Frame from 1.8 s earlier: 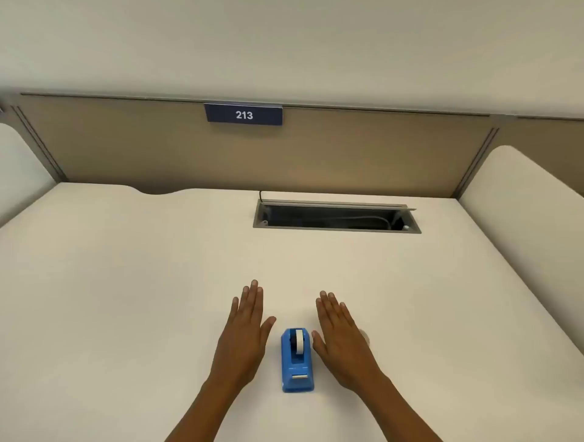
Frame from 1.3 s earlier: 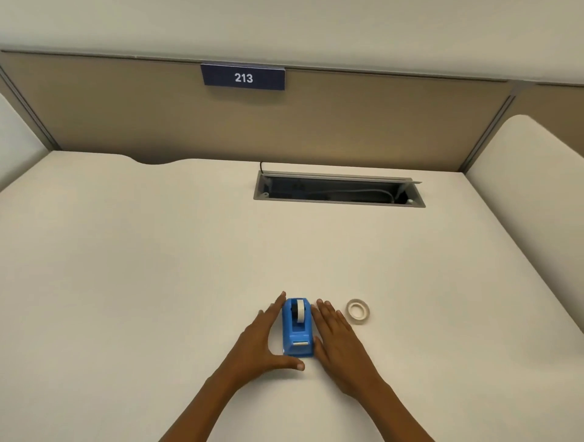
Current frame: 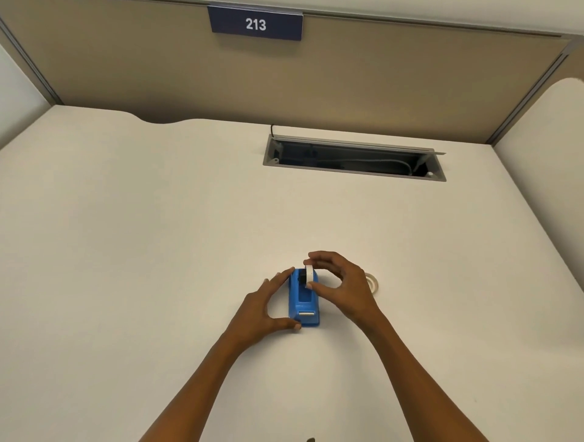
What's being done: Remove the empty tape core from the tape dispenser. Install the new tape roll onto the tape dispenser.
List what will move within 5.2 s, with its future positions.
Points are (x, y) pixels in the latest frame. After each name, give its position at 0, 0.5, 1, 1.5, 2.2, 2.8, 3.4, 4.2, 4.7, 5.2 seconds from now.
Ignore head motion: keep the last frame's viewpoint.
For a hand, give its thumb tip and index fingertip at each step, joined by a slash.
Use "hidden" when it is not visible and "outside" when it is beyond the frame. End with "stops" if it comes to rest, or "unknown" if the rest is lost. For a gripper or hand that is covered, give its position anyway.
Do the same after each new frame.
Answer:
white empty tape core: (309, 274) (314, 265) (317, 262) (316, 258) (330, 240) (309, 243) stops
black plastic spindle: (303, 275) (307, 265) (311, 261) (310, 258) (297, 264) (294, 268) (304, 266) (322, 280) (323, 280) (309, 293)
clear tape roll: (370, 283) (370, 283) (370, 283) (370, 283) (370, 283) (370, 283) (365, 280) (334, 279) (332, 282) (316, 294)
left hand: (305, 322)/(293, 266) (302, 266)/(303, 253) (311, 264)/(313, 255) (310, 261)/(313, 253) (301, 273)/(298, 257) (298, 276)/(296, 261) (307, 277)/(306, 260) (323, 291)/(322, 271) (322, 290)/(324, 270) (307, 304)/(311, 285)
right hand: (309, 284)/(311, 256) (316, 273)/(314, 251) (317, 261)/(315, 250) (313, 268)/(311, 249) (321, 247)/(330, 231) (304, 255)/(312, 227) (350, 275)/(373, 275) (327, 302)/(333, 264) (324, 305)/(329, 265) (311, 317)/(314, 277)

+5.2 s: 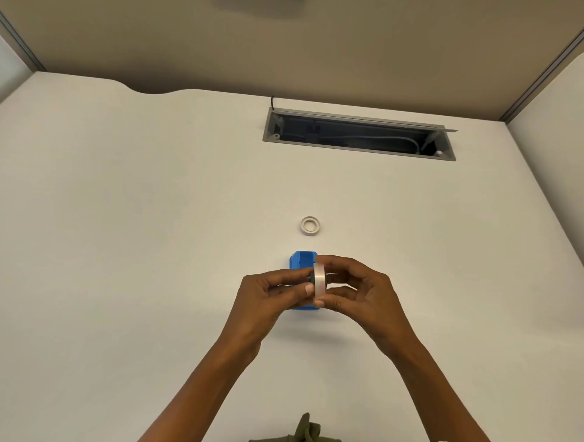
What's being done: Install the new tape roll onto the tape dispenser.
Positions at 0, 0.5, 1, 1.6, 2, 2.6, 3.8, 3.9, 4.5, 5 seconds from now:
black plastic spindle: (312, 278) (309, 264) (304, 263) (302, 261) (302, 264) stops
clear tape roll: (319, 280) (315, 263) (307, 260) (304, 257) (306, 259) (307, 258) (307, 262) stops
left hand: (310, 290)/(314, 270) (308, 269)/(309, 253) (304, 267)/(282, 239) (301, 264)/(285, 244) (307, 276)/(302, 245) (308, 269)/(303, 246) (310, 276)/(302, 243) (309, 276)/(303, 247) stops
right hand: (314, 303)/(318, 261) (315, 278)/(314, 249) (308, 273)/(308, 249) (306, 269)/(306, 246) (309, 260)/(308, 248) (309, 267)/(307, 250) (306, 250)/(308, 250) (307, 249)/(308, 250) (308, 265)/(310, 251) (308, 253)/(309, 251)

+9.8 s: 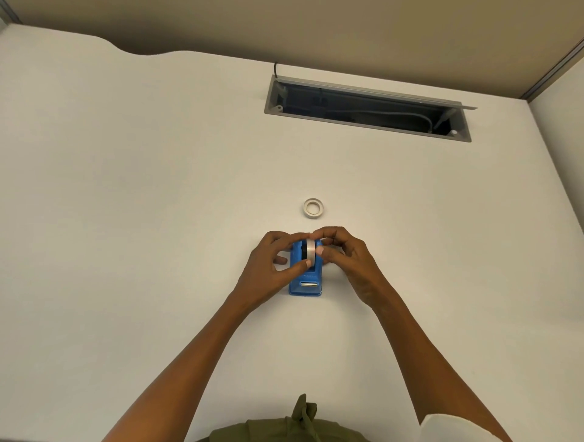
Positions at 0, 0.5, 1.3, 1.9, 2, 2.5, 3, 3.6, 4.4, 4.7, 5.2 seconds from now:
left hand: (309, 259)/(306, 233) (310, 255)/(308, 227) (309, 259)/(305, 233) (309, 259)/(303, 232) (310, 259)/(303, 232) (310, 264)/(306, 233) (310, 262)/(305, 232) (311, 261)/(309, 232) (312, 262)/(309, 233) (312, 262)/(309, 232) (307, 299)/(302, 229)
right hand: (317, 246)/(312, 237) (313, 243)/(313, 235) (310, 249)/(311, 236) (313, 246)/(310, 234) (310, 256)/(310, 235) (313, 244)/(312, 234) (308, 248)/(313, 236) (313, 253)/(314, 243) (324, 248)/(321, 248) (321, 243)/(319, 249) (321, 255)/(320, 258)

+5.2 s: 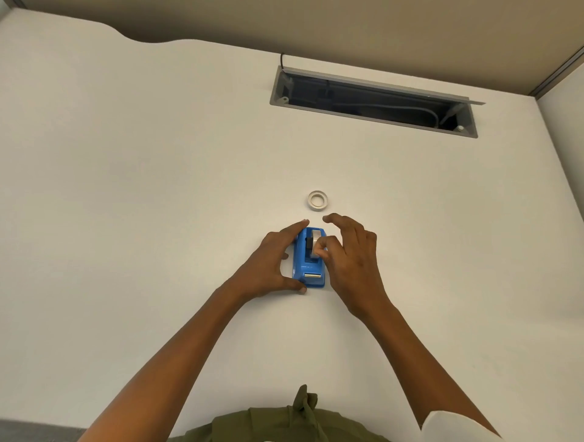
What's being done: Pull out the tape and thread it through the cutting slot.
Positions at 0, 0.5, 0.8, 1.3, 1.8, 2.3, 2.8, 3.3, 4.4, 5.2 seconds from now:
left hand: (310, 290)/(307, 220) (311, 288)/(308, 225) (310, 288)/(307, 223) (311, 287)/(306, 222) (314, 279)/(311, 222) (313, 286)/(316, 230) (312, 289)/(308, 218) (311, 287)/(304, 223) (311, 283)/(305, 221) (308, 287)/(300, 220)
right hand: (325, 247)/(324, 249) (323, 253)/(325, 255) (323, 258)/(325, 262) (332, 268)/(334, 262) (317, 268)/(321, 254) (316, 269)/(318, 259) (322, 258)/(325, 255) (327, 266)/(325, 265) (322, 275)/(320, 276) (340, 282)/(344, 280)

